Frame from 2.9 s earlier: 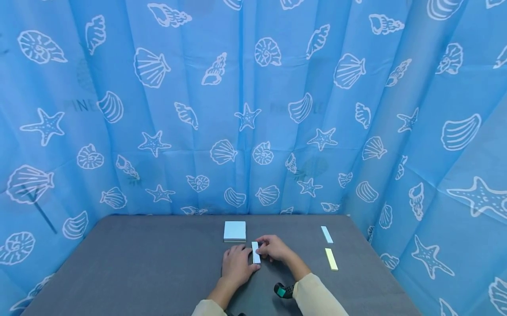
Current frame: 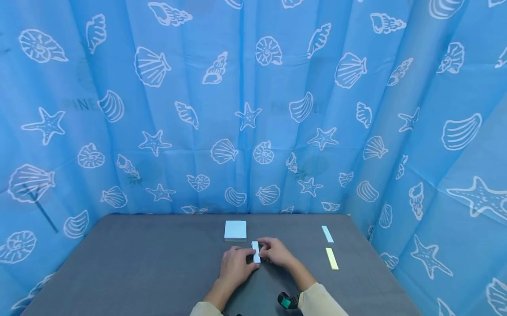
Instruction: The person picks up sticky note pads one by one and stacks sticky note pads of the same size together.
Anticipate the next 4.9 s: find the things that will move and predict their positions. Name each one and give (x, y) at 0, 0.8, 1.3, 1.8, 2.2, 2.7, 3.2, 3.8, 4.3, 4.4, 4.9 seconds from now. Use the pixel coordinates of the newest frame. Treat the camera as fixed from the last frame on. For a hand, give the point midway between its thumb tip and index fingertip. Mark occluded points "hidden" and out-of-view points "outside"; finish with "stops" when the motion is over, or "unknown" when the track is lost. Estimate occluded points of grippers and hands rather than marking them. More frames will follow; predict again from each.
right hand: (263, 247) (288, 258) (313, 257) (331, 261) (331, 258) (330, 253) (331, 249) (333, 252) stops

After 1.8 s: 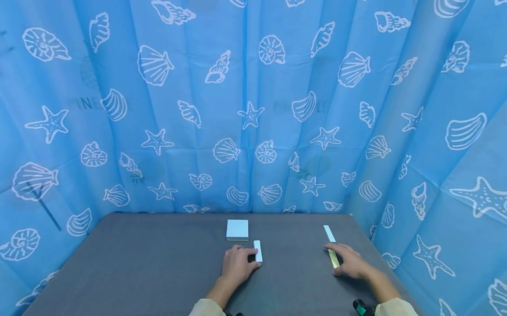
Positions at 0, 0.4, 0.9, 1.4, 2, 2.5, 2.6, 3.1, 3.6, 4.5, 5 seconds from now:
narrow yellow sticky note pad: (334, 258) (333, 258) (330, 256) (330, 257) (330, 257) (330, 256) (330, 256) (327, 255) (322, 254) (293, 256) (277, 256)
right hand: (333, 261) (333, 258) (332, 252) (333, 249) (335, 251) (337, 253) (336, 253) (334, 253) (328, 251) (298, 252) (281, 252)

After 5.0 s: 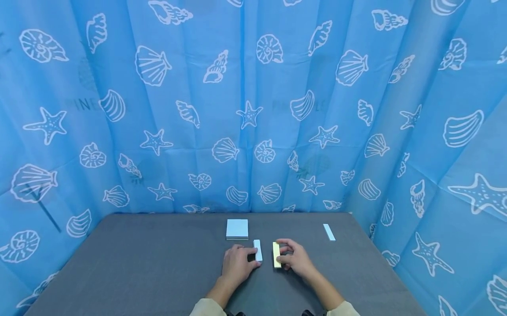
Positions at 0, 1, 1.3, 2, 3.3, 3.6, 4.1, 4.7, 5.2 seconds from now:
narrow yellow sticky note pad: (276, 255) (262, 249) stops
narrow light blue sticky note pad: (329, 232) (329, 232) (329, 232) (329, 232) (329, 232) (329, 232) (329, 231) (326, 233) (318, 238)
right hand: (281, 250) (267, 245) (266, 245) (265, 246) (299, 229) (311, 230) (325, 237) (325, 240) (318, 245)

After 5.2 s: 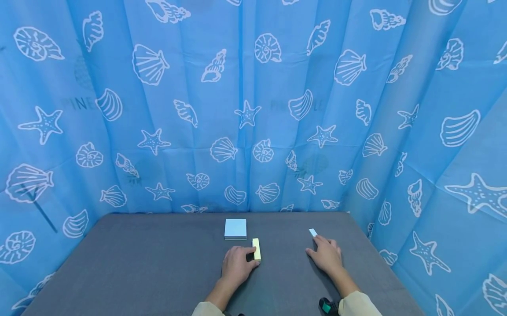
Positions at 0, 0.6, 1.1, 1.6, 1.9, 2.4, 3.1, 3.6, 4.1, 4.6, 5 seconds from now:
narrow light blue sticky note pad: (316, 237) (306, 242) (301, 242) (301, 241) (300, 241) (300, 241) (301, 241) (301, 241) (301, 239) (298, 238) (288, 238)
right hand: (317, 244) (307, 248) (304, 243) (305, 242) (304, 243) (304, 243) (306, 241) (309, 239) (310, 237) (304, 235) (293, 235)

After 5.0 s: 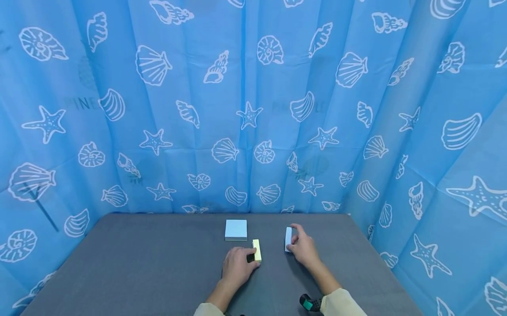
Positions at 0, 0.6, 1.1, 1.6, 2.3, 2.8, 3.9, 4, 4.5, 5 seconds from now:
narrow light blue sticky note pad: (288, 240) (271, 245) (260, 248) stops
left hand: (263, 257) (263, 257) (263, 257) (261, 255) (262, 256) (261, 262) (261, 267) stops
right hand: (294, 236) (277, 241) (265, 244) (264, 246) (263, 244) (267, 252) (265, 264) stops

